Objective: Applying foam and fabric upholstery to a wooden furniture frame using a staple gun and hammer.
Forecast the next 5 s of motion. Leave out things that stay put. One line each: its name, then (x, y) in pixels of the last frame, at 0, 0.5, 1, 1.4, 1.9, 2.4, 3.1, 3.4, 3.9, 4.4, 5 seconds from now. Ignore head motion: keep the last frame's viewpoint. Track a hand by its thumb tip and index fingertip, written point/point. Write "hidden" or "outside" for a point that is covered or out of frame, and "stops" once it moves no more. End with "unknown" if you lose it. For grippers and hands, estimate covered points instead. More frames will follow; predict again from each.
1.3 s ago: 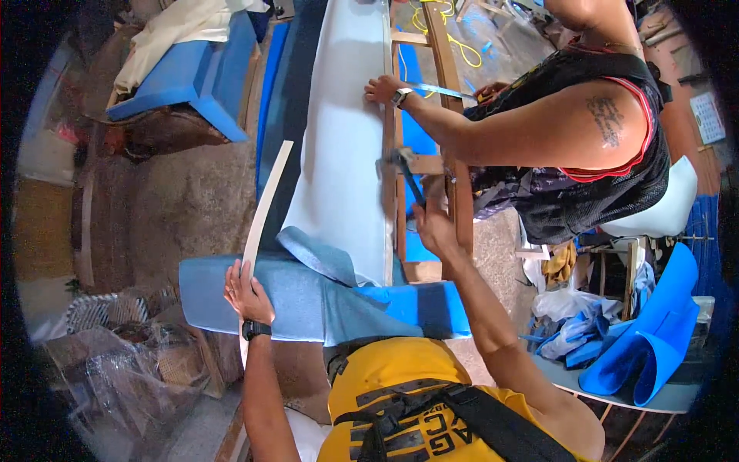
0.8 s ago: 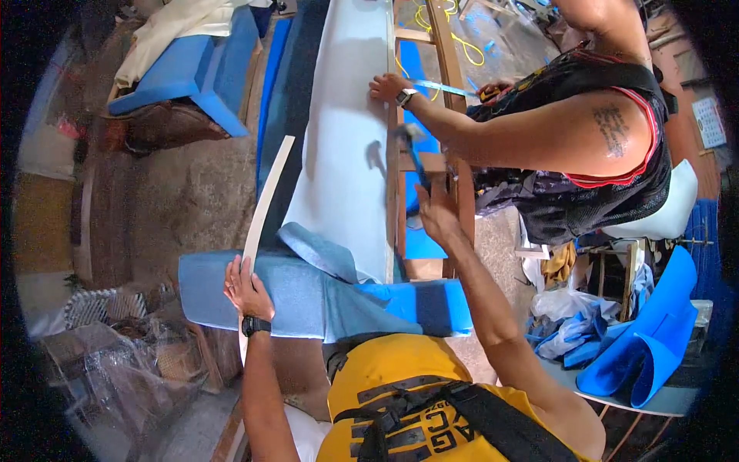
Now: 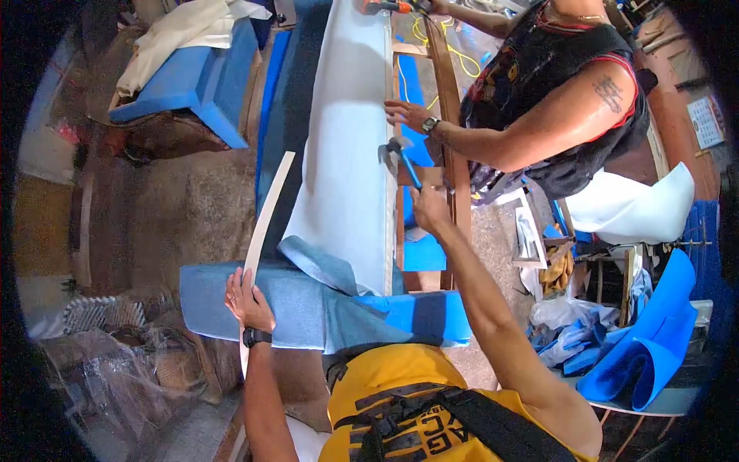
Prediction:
claw hammer with blue handle: (406, 165) (415, 152) (421, 182) (429, 205) (410, 221) (410, 223) (440, 303) (432, 316) (425, 321) stops
right hand: (409, 186)/(421, 187) (418, 182)/(428, 186) (420, 217)/(430, 219) (424, 238)/(432, 239) (421, 247)/(430, 248) (416, 249)/(426, 252) (433, 332)/(434, 338) (424, 343)/(425, 350) (418, 349)/(421, 356) stops

